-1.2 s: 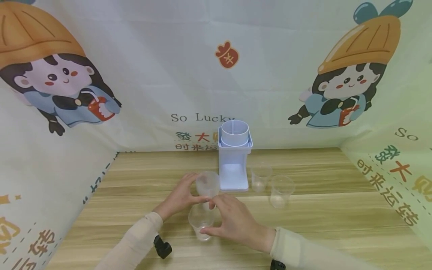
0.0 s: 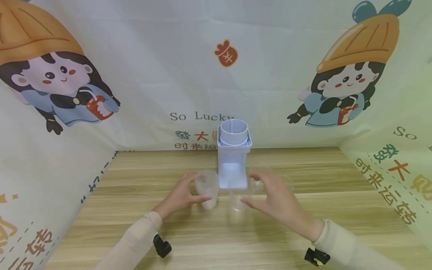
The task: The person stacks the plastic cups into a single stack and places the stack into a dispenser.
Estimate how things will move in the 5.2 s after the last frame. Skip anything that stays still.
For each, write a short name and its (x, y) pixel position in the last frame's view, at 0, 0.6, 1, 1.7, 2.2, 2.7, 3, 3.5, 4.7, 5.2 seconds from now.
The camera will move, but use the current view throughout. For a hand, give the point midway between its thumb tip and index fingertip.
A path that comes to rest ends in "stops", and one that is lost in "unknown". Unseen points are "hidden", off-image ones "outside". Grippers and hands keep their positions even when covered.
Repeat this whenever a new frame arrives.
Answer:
stack of translucent plastic cups: (207, 188) (207, 189) (208, 189) (208, 190) (208, 191) (208, 191) (207, 191) (208, 190) (211, 189) (219, 192)
clear plastic cup: (241, 192) (240, 172) (229, 165) (208, 164) (208, 171) (207, 179) (207, 182) (208, 184) hidden hidden
left hand: (205, 183) (205, 183) (205, 183) (205, 183) (205, 183) (205, 183) (205, 182) (205, 182) (208, 183) (214, 185)
right hand: (238, 183) (238, 165) (228, 157) (208, 155) (206, 161) (205, 166) (205, 170) (205, 172) (208, 174) (219, 178)

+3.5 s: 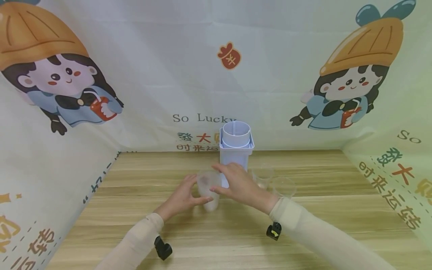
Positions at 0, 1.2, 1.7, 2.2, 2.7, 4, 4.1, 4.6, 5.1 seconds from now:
stack of translucent plastic cups: (210, 192) (213, 191) (221, 193) (233, 199) (236, 203) stops
left hand: (207, 184) (210, 185) (216, 187) (223, 190) (228, 192) stops
right hand: (207, 173) (210, 176) (221, 180) (229, 185) (234, 188) (271, 177) stops

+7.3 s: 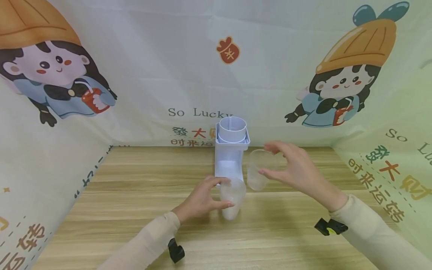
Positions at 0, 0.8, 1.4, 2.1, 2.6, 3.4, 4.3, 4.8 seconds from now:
clear plastic cup: (261, 169) (238, 167) (235, 177) (233, 186) (233, 190) hidden hidden hidden
right hand: (254, 157) (231, 159) (226, 167) (224, 176) (224, 180) (226, 179) (251, 159) (249, 161)

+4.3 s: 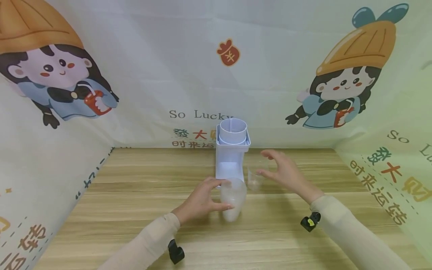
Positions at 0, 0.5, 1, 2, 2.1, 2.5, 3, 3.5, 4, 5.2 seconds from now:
clear plastic cup: (257, 175) (257, 175) (258, 175) (261, 177) (262, 178) (264, 181) (263, 181) (263, 179) (260, 172) (242, 170)
right hand: (251, 160) (249, 163) (250, 164) (253, 165) (254, 166) (257, 169) (258, 169) (257, 167) (255, 162) (237, 162)

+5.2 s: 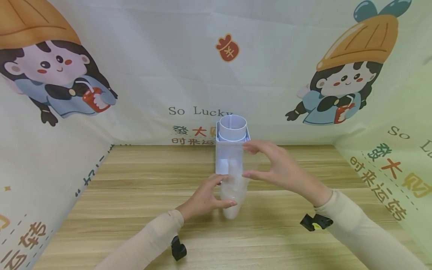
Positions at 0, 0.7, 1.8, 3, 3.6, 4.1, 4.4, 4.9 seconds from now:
stack of translucent plastic cups: (232, 197) (232, 198) (233, 197) (233, 197) (233, 196) (234, 188) (235, 183) (235, 171)
clear plastic cup: (242, 167) (235, 181) (233, 189) hidden hidden hidden hidden hidden
left hand: (229, 186) (229, 187) (229, 187) (227, 191) (227, 192) (228, 184) (227, 179) (227, 169)
right hand: (237, 159) (231, 170) (228, 181) (235, 184) (232, 182) (234, 174) (235, 169) (235, 157)

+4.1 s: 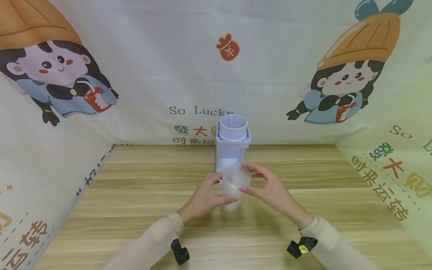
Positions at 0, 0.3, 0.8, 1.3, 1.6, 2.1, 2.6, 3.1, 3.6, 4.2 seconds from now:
stack of translucent plastic cups: (235, 187) (235, 183) (235, 171) (238, 154) (239, 143) (239, 123) (239, 102) (237, 97) (235, 105) (234, 113)
left hand: (228, 184) (227, 179) (228, 168) (229, 152) (230, 141) (230, 123) (232, 101) (230, 97) (228, 105) (226, 113)
right hand: (235, 173) (235, 168) (235, 156) (238, 140) (239, 129) (239, 109) (241, 85) (237, 83) (235, 92) (233, 102)

